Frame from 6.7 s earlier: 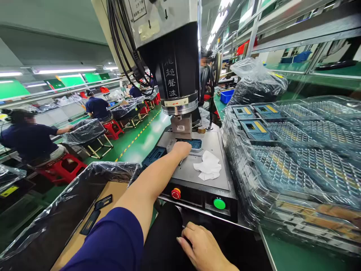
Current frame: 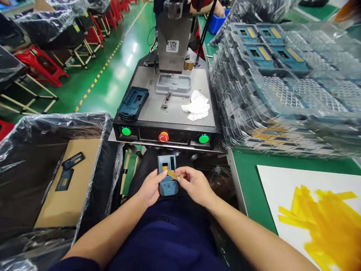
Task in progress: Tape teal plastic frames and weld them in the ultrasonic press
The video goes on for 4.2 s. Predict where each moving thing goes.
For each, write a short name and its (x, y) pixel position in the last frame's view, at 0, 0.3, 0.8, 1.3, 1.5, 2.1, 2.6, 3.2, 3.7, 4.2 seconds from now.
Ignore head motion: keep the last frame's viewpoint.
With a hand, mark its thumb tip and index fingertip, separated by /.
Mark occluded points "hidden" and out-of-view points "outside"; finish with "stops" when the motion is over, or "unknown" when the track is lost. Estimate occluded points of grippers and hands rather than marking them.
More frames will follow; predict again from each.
teal plastic frame: (168, 175) (162, 172) (160, 187) (166, 183) (167, 183) (169, 183) (168, 182) (168, 183) (168, 182) (166, 176)
yellow tape strip: (171, 174) (172, 170) (166, 173) (172, 168) (174, 166) (176, 163) (172, 166) (174, 167) (174, 167) (166, 170)
left hand: (168, 171)/(169, 169) (160, 164)/(161, 164) (157, 166)/(180, 181) (159, 165)/(177, 170) (159, 165)/(176, 168) (161, 165)/(175, 166) (160, 164)/(175, 165) (160, 166)/(178, 168) (160, 166)/(175, 166) (157, 159)/(177, 161)
right hand: (178, 178)/(174, 174) (180, 174)/(178, 170) (176, 175)/(177, 172) (183, 165)/(184, 164) (184, 164)/(186, 163) (185, 163)/(188, 161) (182, 169)/(180, 167) (184, 165)/(184, 163) (185, 167)/(184, 164) (178, 188)/(169, 187)

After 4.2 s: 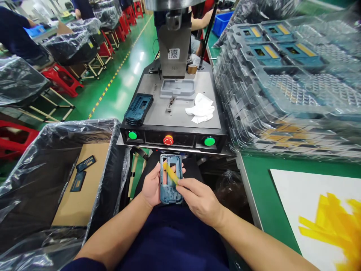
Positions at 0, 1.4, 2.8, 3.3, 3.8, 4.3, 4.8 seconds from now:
teal plastic frame: (171, 179) (177, 181) (176, 114) (179, 85) stops
yellow tape strip: (171, 173) (176, 171) (172, 120) (176, 88) (176, 89) (173, 88) (173, 88)
left hand: (162, 162)/(182, 164) (169, 166)/(189, 169) (151, 162)/(160, 158) (152, 166)/(161, 165) (153, 164)/(161, 164) (147, 161)/(144, 154) (149, 151)/(139, 137)
right hand: (183, 192)/(173, 190) (187, 200)/(176, 193) (185, 132)/(183, 105) (185, 94)/(183, 85) (180, 88)/(180, 85) (174, 116)/(175, 114) (205, 142)/(202, 145)

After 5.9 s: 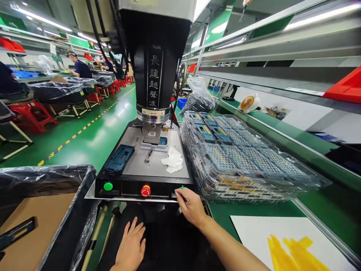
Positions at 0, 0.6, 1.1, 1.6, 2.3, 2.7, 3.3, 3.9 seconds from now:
teal plastic frame: (156, 140) (156, 140) (154, 138) (150, 150) (150, 228) (150, 226) (148, 230) (229, 139)
yellow tape strip: hidden hidden (150, 140) (150, 162) (151, 221) (147, 219) (145, 220) (231, 134)
left hand: (141, 239)/(147, 227) (139, 236)/(145, 227) (135, 234)/(144, 226) (132, 230)/(136, 222) (144, 217)/(144, 214) (155, 225)/(137, 200) (137, 211)/(138, 206) (127, 220)/(130, 218)
right hand: (178, 193)/(174, 194) (159, 148)/(161, 145) (155, 142)/(157, 142) (155, 155)/(155, 154) (158, 222)/(158, 219) (161, 222)/(154, 218) (159, 254)/(152, 220) (228, 152)/(240, 141)

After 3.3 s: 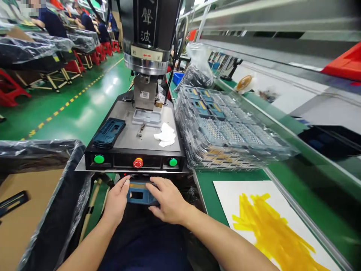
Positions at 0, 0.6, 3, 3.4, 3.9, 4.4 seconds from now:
teal plastic frame: (142, 193) (226, 111) (232, 130) stops
teal plastic frame: hidden hidden (119, 188) (125, 196) (142, 199) (143, 200)
yellow tape strip: (139, 186) (228, 106) (234, 127) stops
yellow tape strip: hidden hidden (218, 186) (156, 177) (157, 177) (152, 180)
left hand: (132, 179)/(132, 175) (122, 186)/(125, 185) (105, 211)/(126, 188) (129, 210)/(134, 199) (146, 205)/(144, 193) (145, 202)/(144, 192)
right hand: (152, 210)/(145, 186) (222, 123)/(236, 113) (227, 176)/(224, 171) (165, 173)/(168, 171) (165, 174)/(167, 173) (162, 178)/(163, 175)

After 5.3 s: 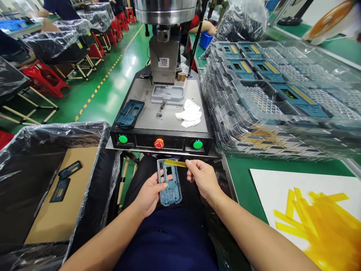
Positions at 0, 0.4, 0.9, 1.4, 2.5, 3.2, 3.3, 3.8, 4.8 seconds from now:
teal plastic frame: (169, 181) (173, 181) (171, 179) (163, 171) (173, 93) (171, 92) stops
yellow tape strip: (175, 163) (170, 169) (165, 170) (157, 170) (166, 95) (164, 94) (162, 95) (162, 95) hidden
left hand: (169, 183)/(170, 170) (174, 185)/(174, 171) (170, 196)/(173, 168) (162, 185)/(162, 163) (148, 180)/(148, 173) (148, 178)/(148, 171) (147, 176)/(147, 170) (139, 154)/(130, 138) (156, 180)/(159, 173)
right hand: (187, 159)/(186, 167) (176, 181)/(173, 179) (167, 188)/(166, 181) (166, 190)/(170, 165) (172, 99)/(175, 86) (170, 94)/(173, 87) (168, 97)/(173, 89) (188, 148)/(189, 145) (191, 149)/(188, 153)

